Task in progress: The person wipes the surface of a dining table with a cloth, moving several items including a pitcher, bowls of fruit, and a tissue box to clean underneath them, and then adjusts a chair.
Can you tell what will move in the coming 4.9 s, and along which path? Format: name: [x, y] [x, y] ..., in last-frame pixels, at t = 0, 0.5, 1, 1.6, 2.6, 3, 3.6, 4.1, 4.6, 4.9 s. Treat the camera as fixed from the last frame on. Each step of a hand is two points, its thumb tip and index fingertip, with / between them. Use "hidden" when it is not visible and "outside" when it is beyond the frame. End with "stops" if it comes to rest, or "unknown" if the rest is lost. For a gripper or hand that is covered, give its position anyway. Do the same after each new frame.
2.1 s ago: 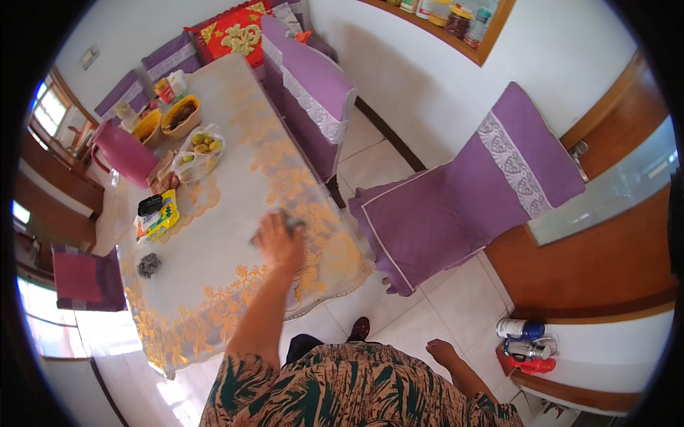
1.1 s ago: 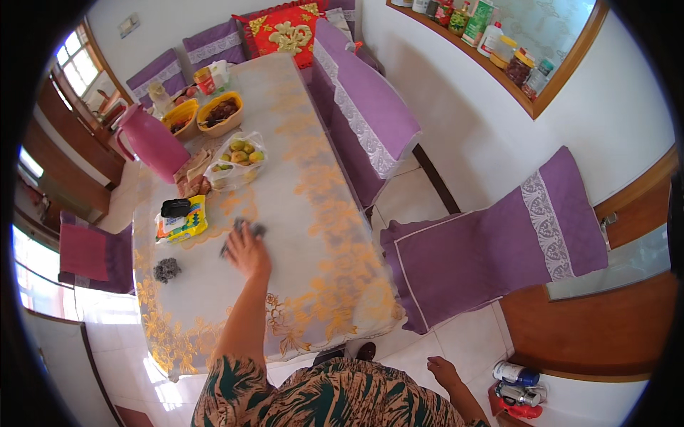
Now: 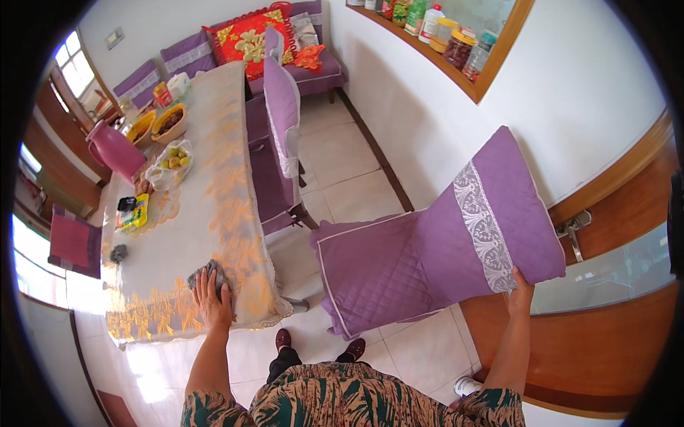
purple covered chair with lace band: [433, 251] [435, 273] [396, 354] [368, 417] outside outside outside outside stops
right hand: [515, 268]/[523, 258] [506, 305]/[515, 295] [416, 399]/[457, 389] outside outside outside outside outside [332, 411]/[327, 400] [274, 357]/[264, 343]

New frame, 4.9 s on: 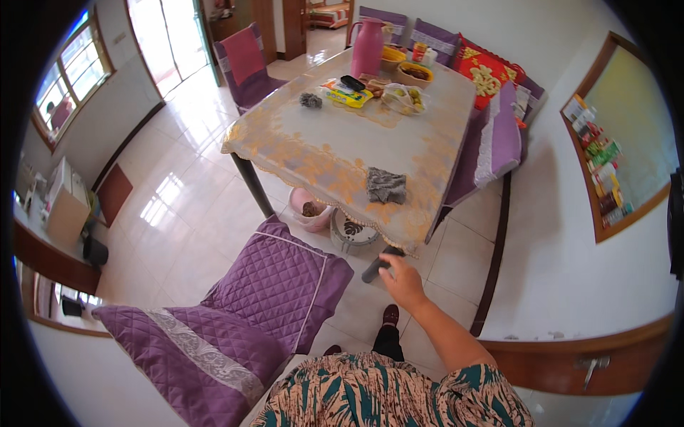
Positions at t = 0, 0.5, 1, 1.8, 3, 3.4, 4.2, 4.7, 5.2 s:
grey wiping cloth: [386, 186] [379, 186] [376, 217] [383, 172] [333, 120] [327, 128] [401, 163] [397, 214] [388, 189]
left hand: [255, 374]/[253, 372] [313, 352]/[307, 346] [340, 221]/[334, 203] [356, 199]/[339, 188] [363, 198]/[348, 188] [363, 199]/[347, 188] [363, 193]/[343, 182] [357, 192]/[341, 182] [352, 196]/[336, 185]
right hand: [380, 274]/[382, 258] [373, 213]/[365, 190] [381, 242]/[367, 225] [385, 191]/[373, 177] [325, 140]/[320, 125] [330, 150]/[319, 137] [413, 177]/[398, 167] [406, 236]/[388, 224] [390, 213]/[378, 199]

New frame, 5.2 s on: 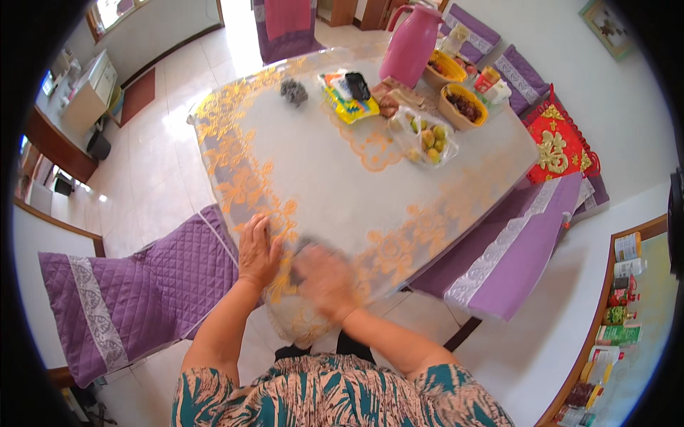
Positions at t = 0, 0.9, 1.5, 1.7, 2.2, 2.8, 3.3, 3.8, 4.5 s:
grey wiping cloth: [310, 259] [384, 175] [275, 239] [320, 217] [355, 273] [303, 306] [377, 288] [467, 314] [490, 311]
left hand: [275, 239]/[263, 219] [359, 294]/[344, 274] [360, 298]/[343, 278] [363, 294]/[346, 273] [353, 287]/[332, 261] [278, 312]/[277, 299] [342, 340]/[346, 336] [413, 297]/[421, 298] [427, 281]/[432, 280]
right hand: [312, 280]/[305, 258] [376, 193]/[373, 170] [281, 257]/[262, 243] [329, 233]/[311, 221] [353, 293]/[338, 278] [311, 323]/[291, 312] [371, 308]/[360, 295] [470, 313]/[468, 304] [499, 308]/[496, 302]

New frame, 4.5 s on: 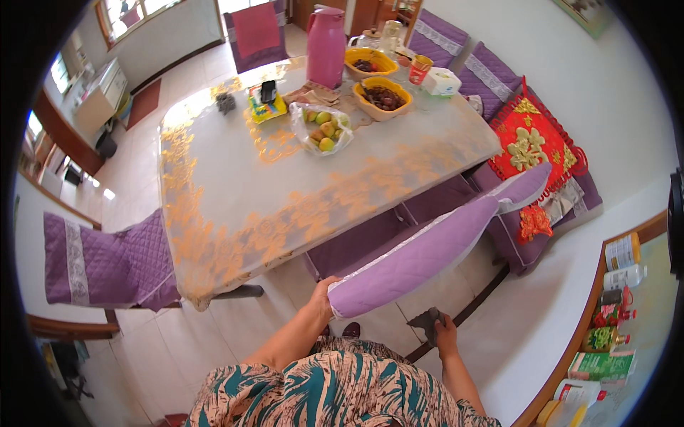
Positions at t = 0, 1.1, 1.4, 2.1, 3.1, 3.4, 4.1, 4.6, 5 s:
grey wiping cloth: [426, 323] [471, 256] [469, 289] hidden hidden hidden hidden [399, 281] [386, 300]
purple covered chair with lace band: [401, 262] [379, 270] [371, 291] [391, 316] [367, 337] [357, 333] [337, 302] [305, 285] [295, 289]
left hand: [338, 276]/[347, 278] [280, 304]/[312, 297] [264, 320]/[295, 320] [318, 361]/[347, 364] [287, 413]/[322, 408] [276, 412]/[309, 403] [251, 394]/[274, 381] [203, 362]/[218, 348] [184, 347]/[202, 338]
right hand: [436, 321]/[436, 314] [458, 229]/[445, 225] [458, 261]/[446, 256] [479, 276]/[469, 272] [440, 274]/[428, 267] [431, 262]/[419, 256] [413, 261]/[399, 247] [389, 276]/[384, 251] [375, 290]/[373, 271]

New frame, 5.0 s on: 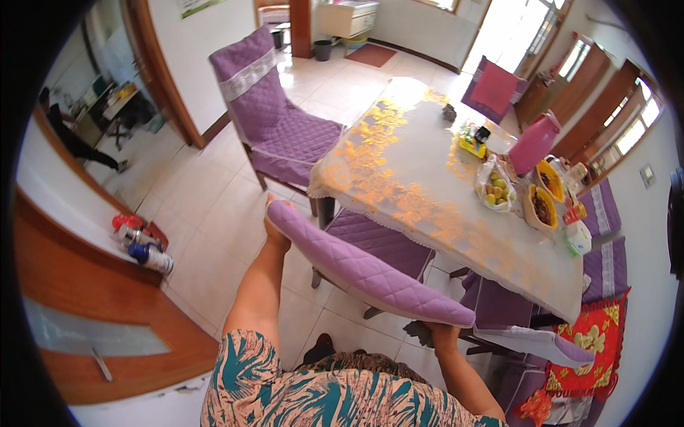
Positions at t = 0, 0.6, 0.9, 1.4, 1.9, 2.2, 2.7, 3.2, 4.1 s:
grey wiping cloth: [420, 332] [478, 286] [461, 237] [523, 261] [462, 256] [548, 279] [471, 237] [479, 235] [528, 254]
purple covered chair with lace band: [372, 262] [348, 269] [363, 273] stops
left hand: [265, 197]/[287, 208] [239, 199]/[258, 195] [313, 228]/[313, 220] [375, 254]/[372, 251] [364, 256]/[362, 258] [374, 265]/[372, 259] [432, 240]/[432, 232] [439, 253]/[437, 230] [479, 180]/[472, 155]
right hand: [422, 317]/[434, 305] [474, 286]/[487, 278] [452, 254]/[457, 232] [524, 270]/[523, 256] [467, 278]/[465, 260] [535, 286]/[543, 273] [465, 262]/[472, 238] [477, 254]/[478, 235] [511, 265]/[525, 253]

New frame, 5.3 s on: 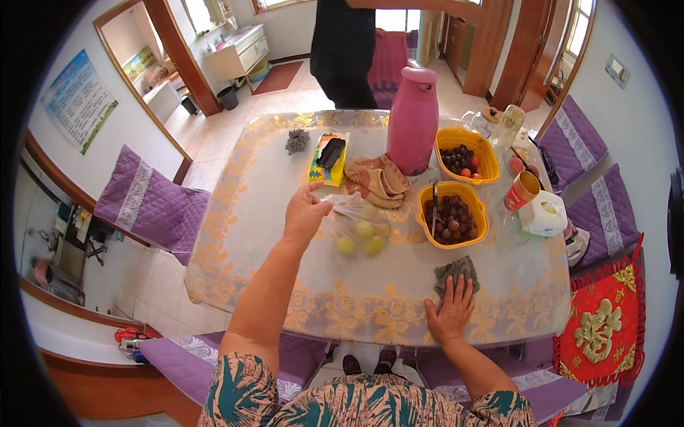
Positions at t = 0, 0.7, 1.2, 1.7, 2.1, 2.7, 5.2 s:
grey wiping cloth: [456, 278] [455, 279] [452, 282] [391, 243] [310, 244] [405, 256] [350, 273]
purple covered chair with lace band: [513, 384] [513, 384] [513, 384] [513, 384] [513, 384] hidden [512, 412]
clear plastic bag of green fruit: [359, 227] [245, 243] stops
left hand: [331, 203]/[322, 185] [223, 215]/[217, 206] [241, 258]/[225, 237] [304, 291]/[291, 276] [304, 293]/[292, 279] [308, 291]/[295, 277] [429, 375]/[421, 379]
right hand: [429, 303]/[452, 278] [434, 300]/[454, 276] [427, 302]/[441, 277] [384, 270]/[387, 246] [312, 274]/[307, 248] [396, 279]/[402, 253] unknown

